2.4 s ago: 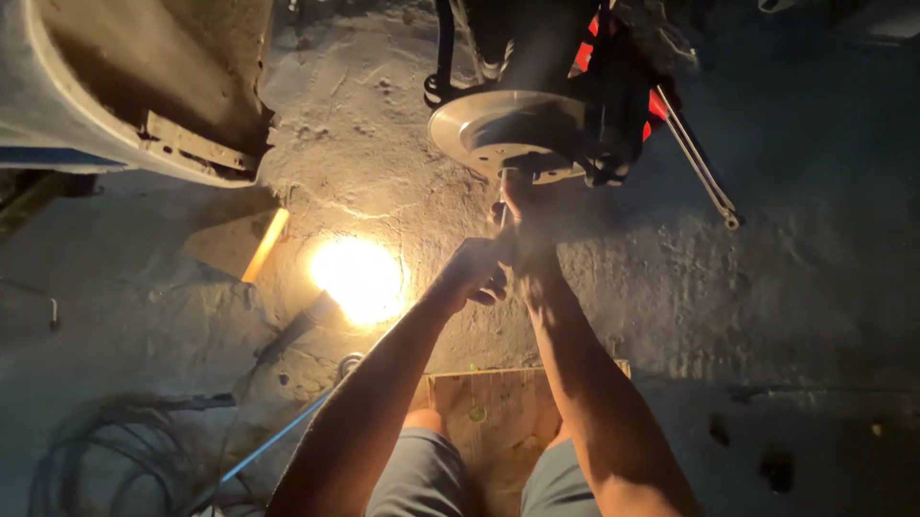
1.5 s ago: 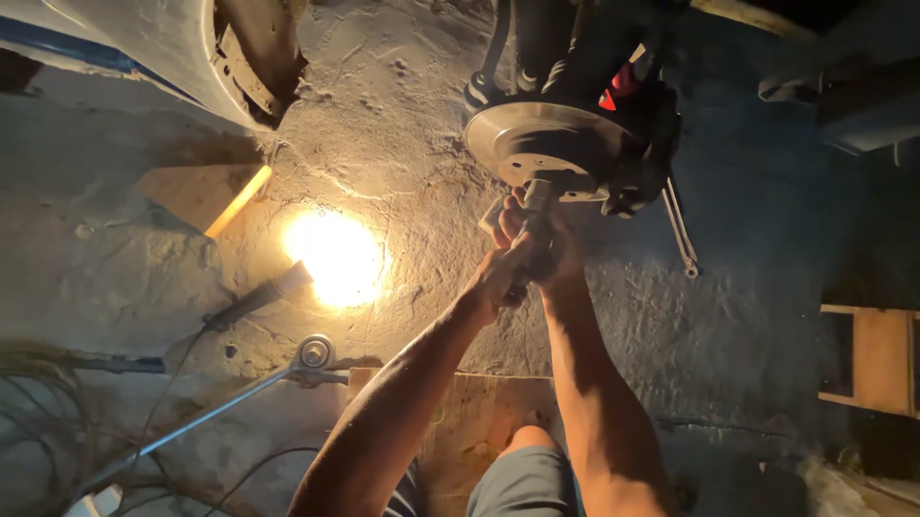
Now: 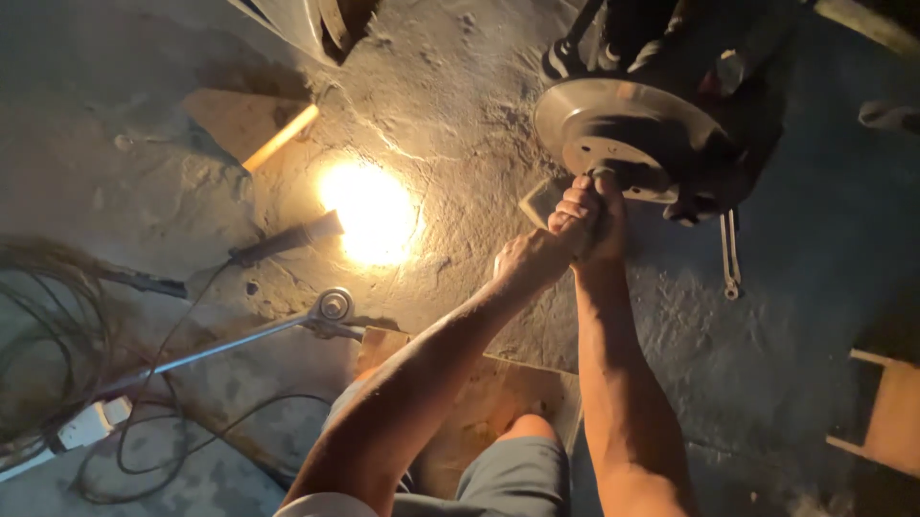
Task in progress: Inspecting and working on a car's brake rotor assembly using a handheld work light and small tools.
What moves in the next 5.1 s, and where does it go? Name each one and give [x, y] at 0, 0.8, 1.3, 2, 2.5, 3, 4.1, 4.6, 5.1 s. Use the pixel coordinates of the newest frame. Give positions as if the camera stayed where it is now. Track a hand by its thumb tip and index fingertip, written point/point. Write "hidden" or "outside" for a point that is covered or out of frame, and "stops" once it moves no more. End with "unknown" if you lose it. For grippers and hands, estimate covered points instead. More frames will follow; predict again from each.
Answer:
left hand: [588, 222]/[570, 254] [568, 228]/[585, 244] [562, 220]/[586, 232] [585, 210]/[576, 248] [565, 204]/[579, 215] [563, 185]/[600, 231] [564, 200]/[582, 244] [561, 214]/[587, 250] [550, 217]/[552, 260]
right hand: [602, 182]/[587, 181] [615, 183]/[581, 178] [609, 186]/[583, 180] [609, 180]/[583, 181] [608, 185]/[577, 180] [593, 185]/[575, 195] [606, 177]/[588, 191] [607, 183]/[599, 203] [618, 187]/[590, 184]

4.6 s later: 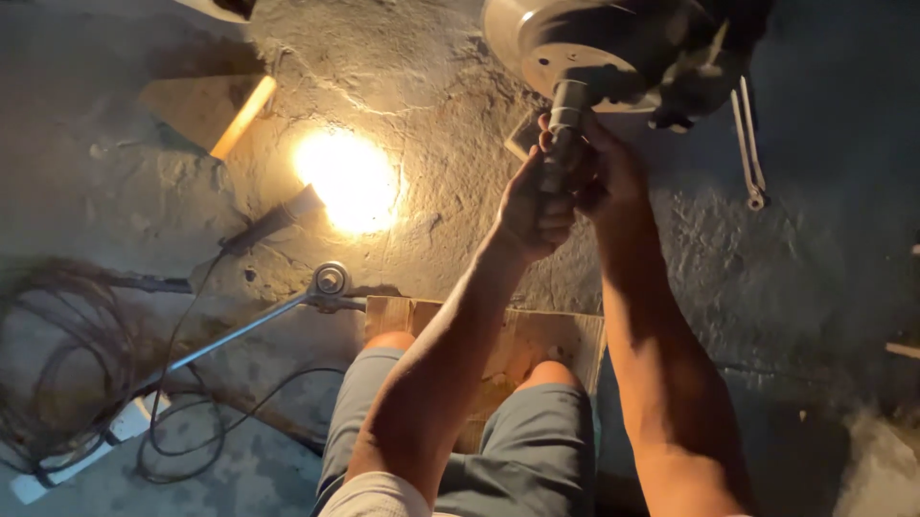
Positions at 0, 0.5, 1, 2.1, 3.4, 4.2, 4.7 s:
silver socket with extension bar: [563, 126] [554, 130] [439, 328] [422, 348] [420, 345] [433, 341] [439, 340]
dark metal hub nut: hidden hidden hidden [573, 96] [549, 176] [581, 300] [587, 291]
left hand: [534, 150]/[567, 184] [522, 155]/[530, 202] [422, 332]/[426, 376] [408, 357]/[422, 390] [406, 355]/[424, 385] [412, 354]/[432, 387] [420, 356]/[438, 389]
right hand: [573, 104]/[569, 128] [582, 105]/[553, 108] [581, 124]/[559, 106] [577, 97]/[574, 99] [537, 170]/[546, 191] [573, 303]/[582, 296] [586, 303]/[602, 293]

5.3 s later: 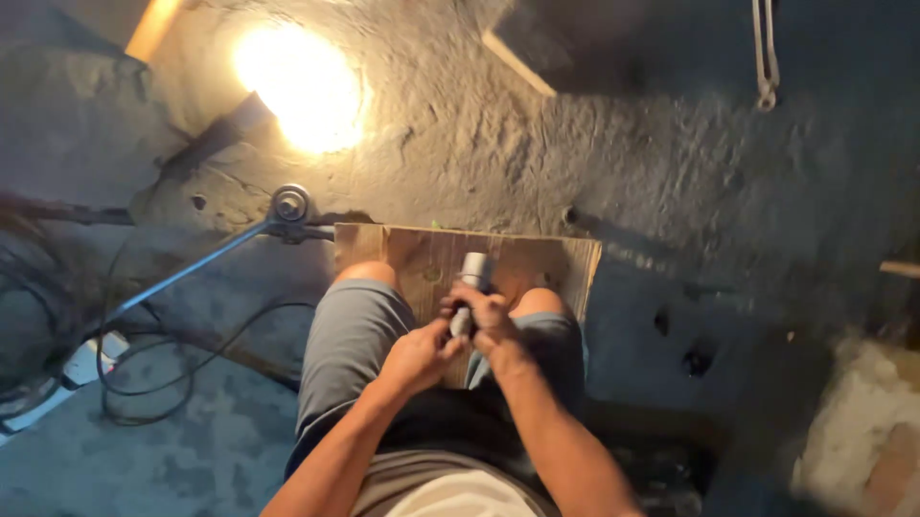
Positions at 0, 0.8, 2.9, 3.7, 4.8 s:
silver socket with extension bar: [470, 284] [625, 299] [598, 301] stops
left hand: [465, 344]/[444, 344] [431, 299]/[433, 299] unknown
right hand: [449, 288]/[453, 294] [612, 306]/[640, 292] [476, 277]/[470, 271] [484, 281]/[480, 280] [539, 325]/[548, 325]

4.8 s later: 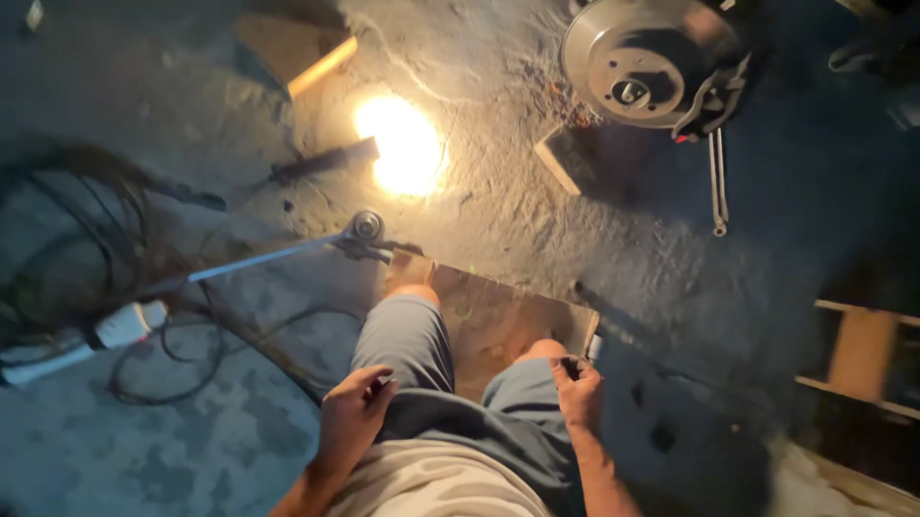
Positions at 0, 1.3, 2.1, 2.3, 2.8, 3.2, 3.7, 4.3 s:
corded work light bulb with black handle: [352, 154] [352, 154] [349, 159] [351, 169] [456, 133] [479, 124] [481, 212] [482, 235]
left hand: [393, 384]/[391, 372] [326, 213]/[324, 202] [332, 189]/[321, 166] [321, 190]/[314, 179] [404, 161]/[401, 130] [430, 169]/[415, 147] [432, 263]/[417, 244] [433, 287]/[419, 267]
right hand: [553, 359]/[559, 363] [563, 401]/[564, 404] [554, 401]/[554, 406] [556, 402]/[556, 406] [554, 398]/[555, 399] [555, 395]/[560, 393] [553, 383]/[558, 379] [549, 382]/[554, 375]

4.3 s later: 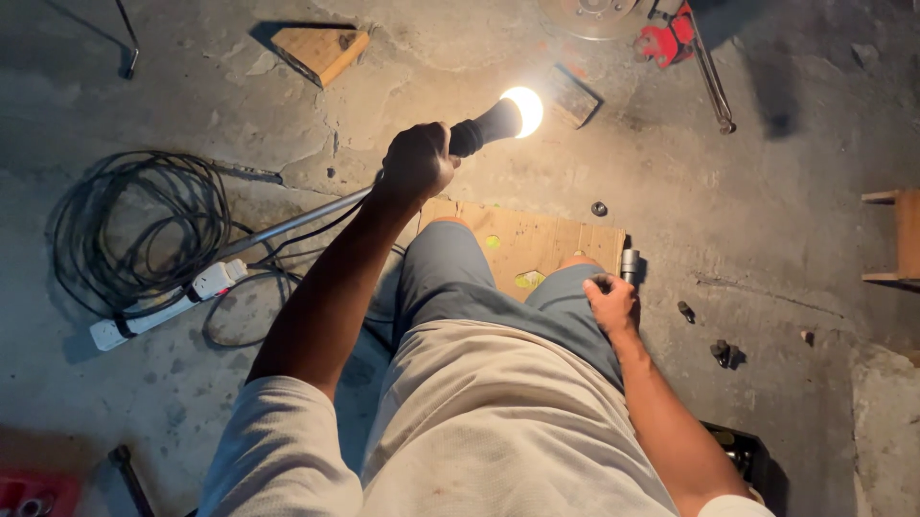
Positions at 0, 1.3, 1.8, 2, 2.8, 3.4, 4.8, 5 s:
corded work light bulb with black handle: [492, 125] [463, 96] [484, 54] [478, 50] [443, 64] [438, 79] [393, 124] [393, 124]
left hand: [455, 159]/[441, 148] [434, 129]/[423, 108] [451, 88]/[444, 66] [445, 86]/[437, 64] [414, 96]/[405, 77] [409, 102]/[402, 79] [368, 228]/[381, 221] [345, 277]/[358, 261]
right hand: [586, 282]/[590, 278] [586, 283]/[590, 282] [593, 28]/outside outside outside [640, 53]/[635, 73] [585, 482]/[593, 486] [555, 481]/[539, 496]

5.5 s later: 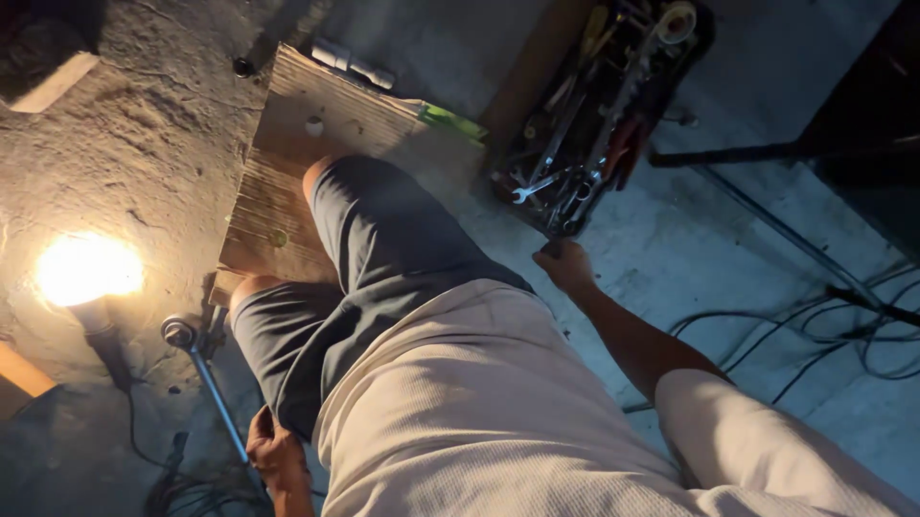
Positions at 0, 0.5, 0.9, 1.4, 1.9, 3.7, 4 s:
left hand: [276, 410]/[277, 402] [280, 409]/[277, 398] [273, 430]/[256, 400] [285, 380]/[274, 372] [287, 369]/[277, 361] unknown
right hand: [534, 256]/[542, 255] [545, 258]/[557, 261] [551, 277]/[553, 279] [550, 268]/[556, 272] [606, 117]/[634, 114] [689, 26]/[696, 43] outside

